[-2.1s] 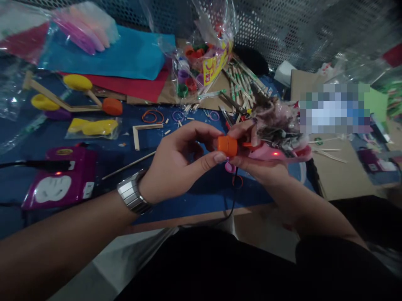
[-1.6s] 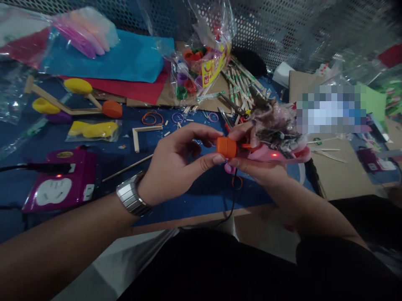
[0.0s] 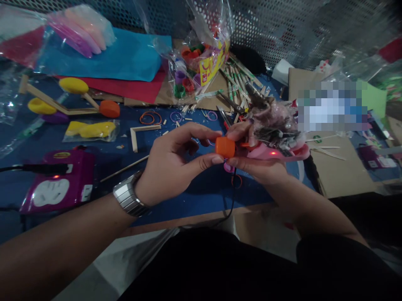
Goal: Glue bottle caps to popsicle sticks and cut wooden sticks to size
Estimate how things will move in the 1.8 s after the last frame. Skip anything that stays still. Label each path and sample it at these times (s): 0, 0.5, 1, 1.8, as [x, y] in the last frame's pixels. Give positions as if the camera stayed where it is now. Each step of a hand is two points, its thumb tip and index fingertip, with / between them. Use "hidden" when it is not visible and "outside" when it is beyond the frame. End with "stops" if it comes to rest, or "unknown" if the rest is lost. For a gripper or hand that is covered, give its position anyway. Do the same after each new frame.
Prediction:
left hand: [229, 167]/[220, 140] [225, 164]/[219, 131] [223, 161]/[217, 127] [224, 168]/[223, 138]

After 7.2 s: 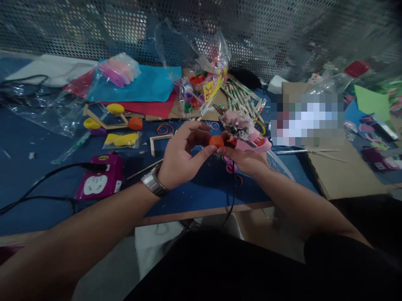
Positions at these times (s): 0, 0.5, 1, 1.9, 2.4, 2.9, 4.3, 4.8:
joined pair of orange bottle caps: [217, 143] [216, 142] [216, 142] [215, 137] [202, 144] [201, 142] hidden hidden
pink hot glue gun: [245, 134] [245, 135] [245, 137] [243, 133] [240, 130] hidden [253, 131] hidden
pink bottle cap: hidden hidden hidden [230, 157] [230, 157] [230, 157] [207, 135] [214, 147]
left hand: [220, 150]/[210, 130] [221, 150]/[209, 128] [219, 149]/[206, 128] [213, 143]/[212, 132] [204, 146]/[204, 139] [201, 150]/[199, 138] [212, 139]/[208, 133] [215, 154]/[215, 139]
right hand: [213, 147]/[220, 139] [213, 148]/[219, 140] [214, 150]/[220, 141] [213, 144]/[217, 136] [219, 135]/[221, 136] unknown

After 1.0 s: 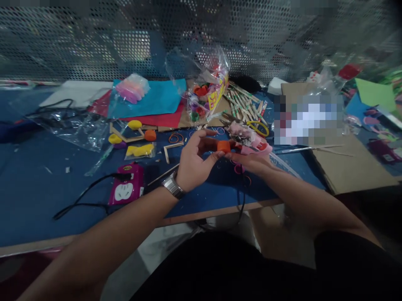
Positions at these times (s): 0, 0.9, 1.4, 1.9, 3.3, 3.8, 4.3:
joined pair of orange bottle caps: [224, 147] [222, 143] [210, 149] [208, 147] hidden hidden hidden
pink hot glue gun: [249, 140] [248, 137] [244, 134] hidden [257, 136] hidden hidden
pink bottle cap: hidden [237, 160] [237, 160] [237, 160] [215, 142] [223, 152] [223, 152]
left hand: [228, 153]/[214, 135] [221, 149]/[219, 138] [212, 150]/[211, 144] [210, 154]/[206, 143] [221, 145]/[216, 140] [225, 159]/[224, 145] [226, 161]/[223, 144]
right hand: [222, 155]/[226, 145] [221, 149]/[223, 141] [226, 141]/[227, 141] unknown

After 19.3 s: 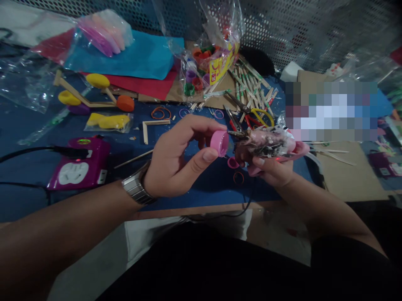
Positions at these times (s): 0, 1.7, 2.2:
pink hot glue gun: [271, 145] [277, 144] [239, 146]
pink bottle cap: [219, 143] [220, 139] [186, 99]
left hand: [220, 158]/[229, 130] [224, 156]/[227, 126] [189, 107]/[186, 90]
right hand: [252, 162]/[240, 149] [259, 160]/[246, 149] [221, 162]/[219, 143]

